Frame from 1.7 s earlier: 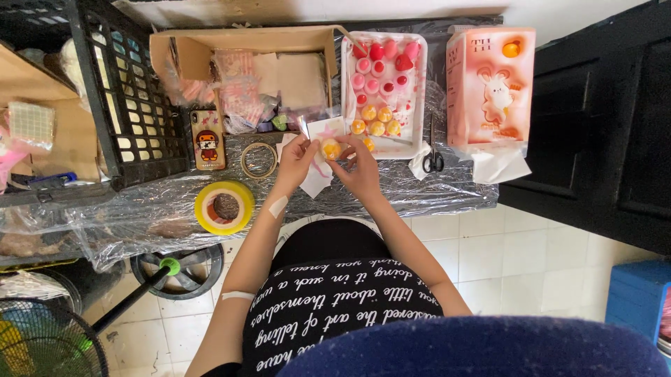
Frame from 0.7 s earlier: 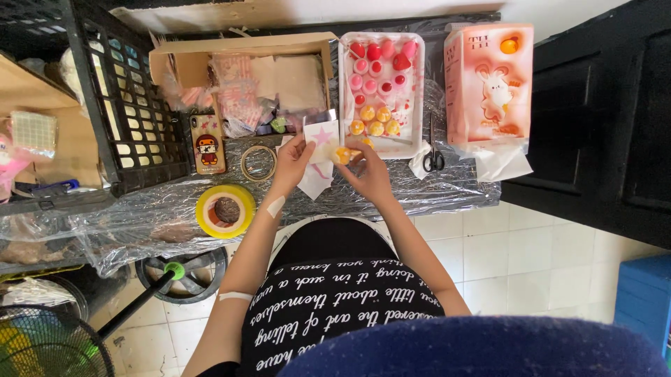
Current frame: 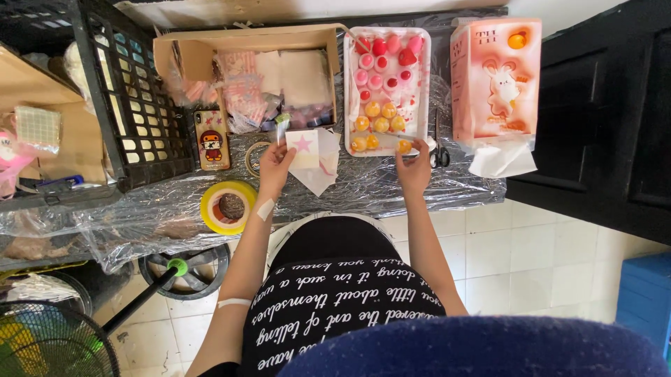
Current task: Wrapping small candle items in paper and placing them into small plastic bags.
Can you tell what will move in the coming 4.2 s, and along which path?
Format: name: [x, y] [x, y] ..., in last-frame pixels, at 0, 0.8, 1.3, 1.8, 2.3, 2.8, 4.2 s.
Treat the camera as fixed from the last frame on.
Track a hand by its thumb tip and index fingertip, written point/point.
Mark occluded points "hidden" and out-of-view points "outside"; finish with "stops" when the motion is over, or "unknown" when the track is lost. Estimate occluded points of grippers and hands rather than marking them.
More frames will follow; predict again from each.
small orange and white candle: [404, 147] [391, 143] stops
white paper packet with pink star: [303, 148] [308, 159] [343, 174] [358, 172] hidden hidden [326, 178]
thin pink stick tool: [324, 168] [324, 168] [324, 168] [303, 157] [313, 157] [320, 157] [320, 157]
left hand: [294, 150]/[290, 139] [299, 159]/[295, 149] [309, 171]/[305, 169] [261, 153]/[269, 159] [279, 158]/[276, 166] [289, 157]/[279, 165] [320, 167]/[321, 160]
right hand: [396, 154]/[417, 139] [387, 153]/[404, 136] [343, 177]/[345, 169] [315, 179]/[311, 166] [322, 163]/[314, 147] [463, 158]/[469, 157] [330, 170]/[337, 159]

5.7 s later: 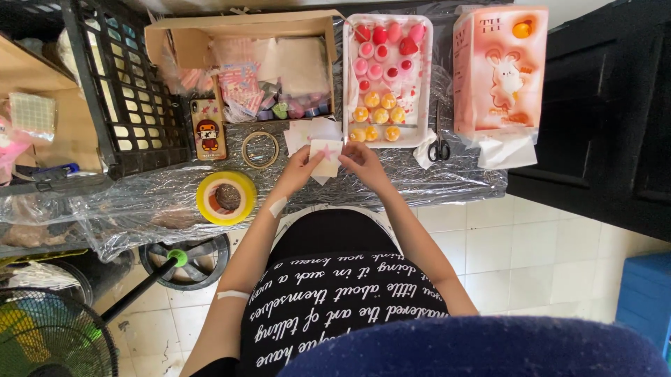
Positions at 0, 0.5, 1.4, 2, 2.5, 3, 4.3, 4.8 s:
white paper packet with pink star: [325, 158] [337, 158] [360, 171] [349, 182] [347, 181] [344, 183] [310, 157] [310, 156]
black-handled scissors: [438, 145] [438, 145] [438, 145] [438, 145] [438, 145] [438, 145] [444, 143] [339, 164]
clear plastic wrapper: [318, 145] [319, 142] [321, 137] [339, 188] [325, 198] stops
left hand: [322, 155]/[325, 153] [318, 153]/[324, 152] [313, 149]/[314, 148] [343, 190]/[341, 187] [335, 189]/[332, 186] [325, 183]/[325, 179] [305, 175]/[301, 175] [303, 174]/[301, 172]
right hand: [340, 160]/[343, 147] [348, 155]/[345, 151] [370, 158]/[373, 146] [349, 162]/[353, 158] [349, 173]/[356, 159] [341, 178]/[346, 166] [430, 148]/[448, 143] [341, 183]/[340, 162]

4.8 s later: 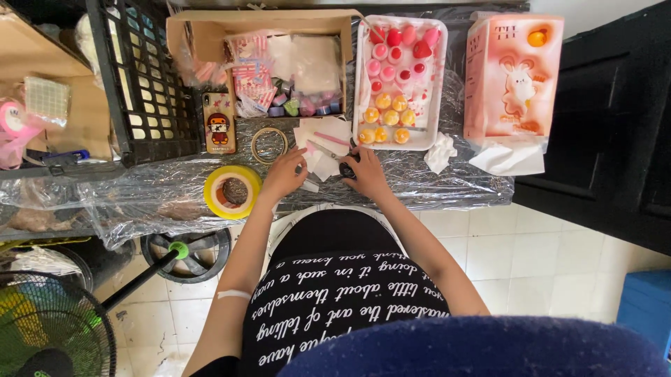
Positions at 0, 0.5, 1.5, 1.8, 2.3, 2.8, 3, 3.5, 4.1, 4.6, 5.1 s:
small orange and white candle: [402, 136] [397, 134] [337, 149] [333, 147] [331, 142] [333, 147] [334, 148] [332, 149] [329, 148] [340, 146] [350, 152]
clear plastic wrapper: [309, 185] [314, 141] [317, 139] [315, 140] [314, 145] [322, 139] [323, 141] [322, 145] [314, 146] [311, 135] [295, 145]
left hand: [305, 170]/[302, 168] [305, 145]/[308, 144] [324, 144]/[326, 141] [328, 157]/[326, 138] [318, 148]/[324, 127] [329, 163]/[329, 130] [330, 163]/[329, 130] [328, 162]/[327, 126] [329, 165]/[323, 126] [311, 142]/[314, 131] [295, 142]/[299, 142]
right hand: [343, 181]/[342, 160] [384, 141]/[408, 122] [340, 159]/[351, 133] [333, 158]/[349, 130] [329, 154]/[346, 131] [332, 158]/[347, 129] [331, 159]/[348, 128] [334, 160]/[349, 131] [333, 158]/[344, 137] [343, 155]/[350, 134] [351, 161]/[351, 143]

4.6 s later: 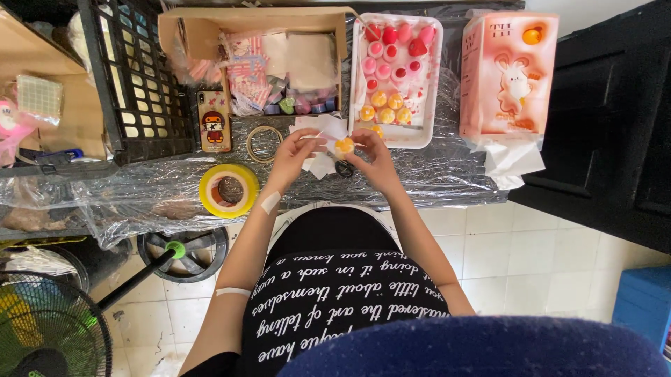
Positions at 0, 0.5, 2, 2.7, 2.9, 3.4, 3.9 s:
small orange and white candle: [344, 147] [353, 153] [342, 149] [343, 152] [339, 158] [335, 158] [330, 156]
clear plastic wrapper: [327, 137] [307, 149] [330, 161] [331, 167] [333, 163] [333, 160] [328, 158]
left hand: [314, 143]/[317, 132] [298, 142]/[302, 143] [321, 160]/[327, 158] [325, 170]/[331, 166] [325, 170]/[330, 165] [329, 170]/[332, 155] [328, 169]/[327, 149]
right hand: [347, 156]/[354, 135] [354, 162]/[354, 143] [348, 153]/[344, 142] [344, 165]/[339, 145] [342, 169]/[335, 150] [339, 169]/[334, 145] [338, 164]/[336, 148]

